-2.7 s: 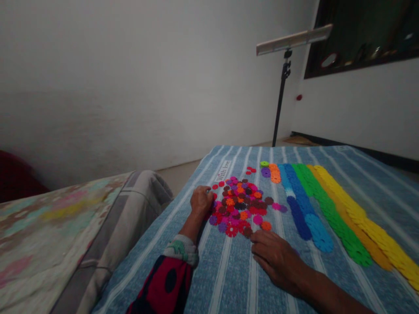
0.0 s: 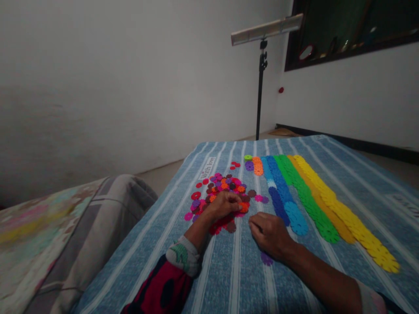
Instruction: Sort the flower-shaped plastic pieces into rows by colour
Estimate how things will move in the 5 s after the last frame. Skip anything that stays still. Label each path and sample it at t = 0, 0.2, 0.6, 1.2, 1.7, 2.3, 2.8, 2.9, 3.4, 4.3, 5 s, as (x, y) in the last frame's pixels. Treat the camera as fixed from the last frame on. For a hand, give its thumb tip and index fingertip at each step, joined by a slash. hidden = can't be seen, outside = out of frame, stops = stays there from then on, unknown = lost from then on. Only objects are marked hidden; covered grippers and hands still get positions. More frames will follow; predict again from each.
orange flower-shaped plastic piece: (244, 207) (243, 207) (238, 202) (257, 171) (258, 171) stops
orange flower-shaped plastic piece: (240, 189) (240, 189) (240, 189) (240, 189) (240, 189) (240, 189) (242, 187) (242, 188) (218, 183) (212, 200) (213, 202)
left hand: (245, 209)/(240, 208) (244, 209)/(239, 208) (238, 204)/(234, 204) (252, 174)/(254, 175) (255, 173)/(258, 172) (234, 182)/(236, 183) (241, 192)/(238, 193) (241, 192)/(239, 192) (224, 184)/(218, 184) (212, 204)/(212, 202) (212, 206)/(208, 200)

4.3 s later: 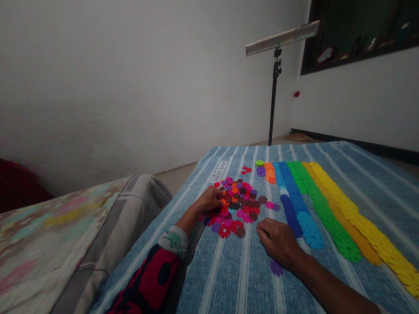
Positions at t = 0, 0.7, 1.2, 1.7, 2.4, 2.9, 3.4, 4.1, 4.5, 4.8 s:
orange flower-shaped plastic piece: (223, 202) (223, 204) (231, 191) (269, 176) (271, 178) (271, 181) stops
left hand: (222, 206)/(222, 204) (223, 208)/(219, 202) (233, 193)/(230, 192) (263, 180)/(265, 180) (266, 179)/(270, 176) (230, 186)/(233, 187) (222, 195)/(223, 198) (221, 197)/(216, 195) (227, 203)/(224, 201) (222, 202)/(218, 201)

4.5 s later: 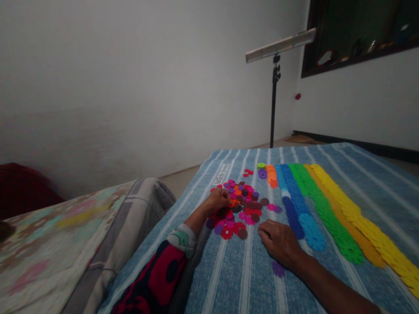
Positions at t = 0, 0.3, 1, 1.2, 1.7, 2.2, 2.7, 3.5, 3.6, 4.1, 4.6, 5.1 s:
orange flower-shaped plastic piece: (232, 203) (227, 202) (230, 204) (229, 202) (250, 187) (262, 186) (274, 185) stops
left hand: (230, 205)/(227, 203) (225, 203)/(221, 203) (228, 208)/(227, 206) (230, 207)/(224, 204) (251, 193)/(246, 191) unknown

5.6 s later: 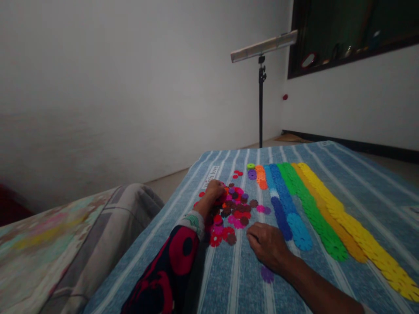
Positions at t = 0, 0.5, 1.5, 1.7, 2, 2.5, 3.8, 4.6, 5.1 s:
left hand: (222, 192)/(222, 192) (243, 187)/(243, 186) (245, 187)/(246, 187) (229, 189)/(229, 191) (220, 203)/(219, 205) (226, 207)/(224, 208) (212, 189)/(214, 189) (215, 192)/(214, 188) unknown

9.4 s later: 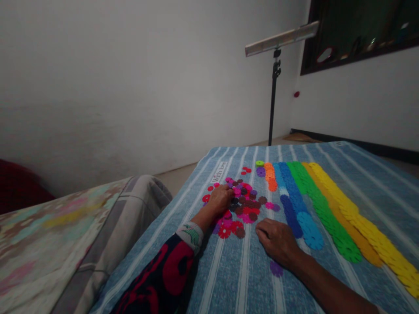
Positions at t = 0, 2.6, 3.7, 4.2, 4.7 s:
left hand: (232, 196)/(232, 199) (235, 172)/(235, 175) (231, 191)/(232, 192) (255, 202)/(255, 201) (207, 197)/(211, 195)

